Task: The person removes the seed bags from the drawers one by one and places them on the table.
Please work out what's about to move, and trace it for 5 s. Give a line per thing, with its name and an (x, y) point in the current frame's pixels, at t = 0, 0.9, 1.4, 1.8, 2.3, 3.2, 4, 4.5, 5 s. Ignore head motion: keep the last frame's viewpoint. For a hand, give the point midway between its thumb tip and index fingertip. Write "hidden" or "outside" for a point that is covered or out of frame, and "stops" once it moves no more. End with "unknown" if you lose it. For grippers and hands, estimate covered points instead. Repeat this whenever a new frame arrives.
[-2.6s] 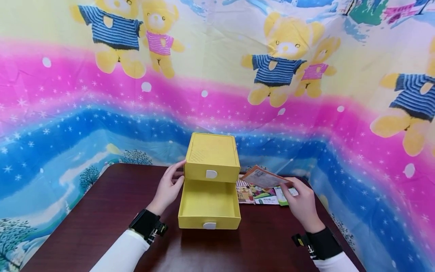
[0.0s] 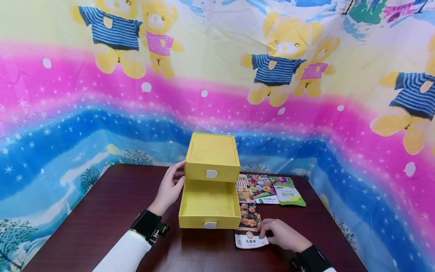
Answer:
right hand: (263, 241) (264, 243) (263, 222) (248, 199) (237, 189) (233, 202) (232, 205) (233, 197) (234, 192)

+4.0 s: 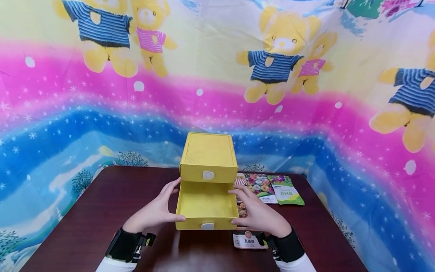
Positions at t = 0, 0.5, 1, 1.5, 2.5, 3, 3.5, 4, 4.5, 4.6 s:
yellow drawer with white handle: (207, 208) (207, 204) (207, 201) (207, 196) (206, 192) stops
left hand: (183, 197) (184, 192) (183, 188) (182, 184) stops
right hand: (230, 208) (231, 199) (232, 193) (232, 190) stops

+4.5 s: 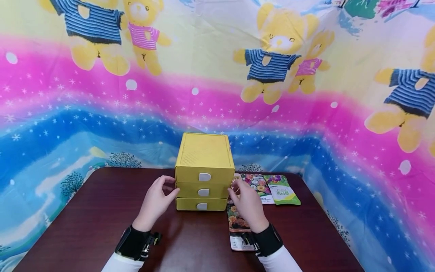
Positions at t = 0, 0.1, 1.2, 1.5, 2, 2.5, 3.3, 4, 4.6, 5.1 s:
yellow drawer with white handle: (201, 205) (201, 205) (199, 205) (200, 205) (200, 211) (201, 217) (202, 226) (201, 230) stops
right hand: (230, 190) (227, 191) (202, 213) (202, 215) (202, 226) (201, 239) (202, 258) (201, 262) (201, 242) (207, 237)

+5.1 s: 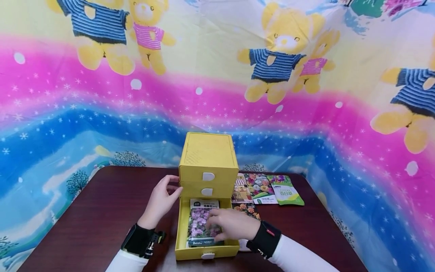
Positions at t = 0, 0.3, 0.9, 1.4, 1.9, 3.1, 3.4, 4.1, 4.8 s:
purple flower seed packet: (203, 223) (202, 223) (202, 222) (202, 221) (204, 216) (265, 195) (274, 202) (281, 208) (276, 215)
right hand: (210, 237) (211, 239) (210, 240) (209, 237) (218, 219) (281, 186) (288, 194) (295, 206) (291, 224)

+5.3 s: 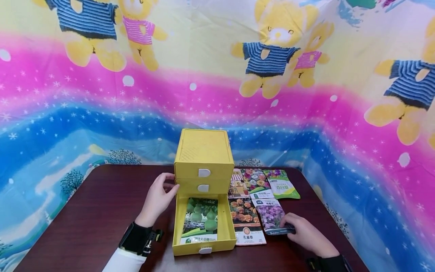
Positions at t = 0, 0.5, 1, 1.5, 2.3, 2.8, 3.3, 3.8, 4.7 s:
green gourd seed packet: (200, 221) (200, 221) (200, 221) (200, 221) (200, 221) (200, 221) (200, 221) (186, 227) (189, 224)
right hand: (284, 233) (283, 237) (283, 241) (280, 243) (261, 214) (225, 214) (205, 229) (202, 236) (203, 235)

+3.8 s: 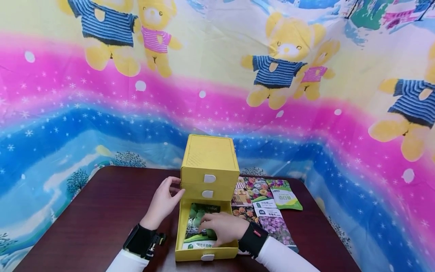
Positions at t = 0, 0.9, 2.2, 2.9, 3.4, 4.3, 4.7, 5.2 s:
green gourd seed packet: (201, 226) (202, 224) (222, 203) (276, 195) (300, 208) (302, 221) (301, 225) (301, 228)
right hand: (205, 242) (206, 241) (236, 203) (291, 194) (314, 209) (321, 231) (318, 241) (317, 249)

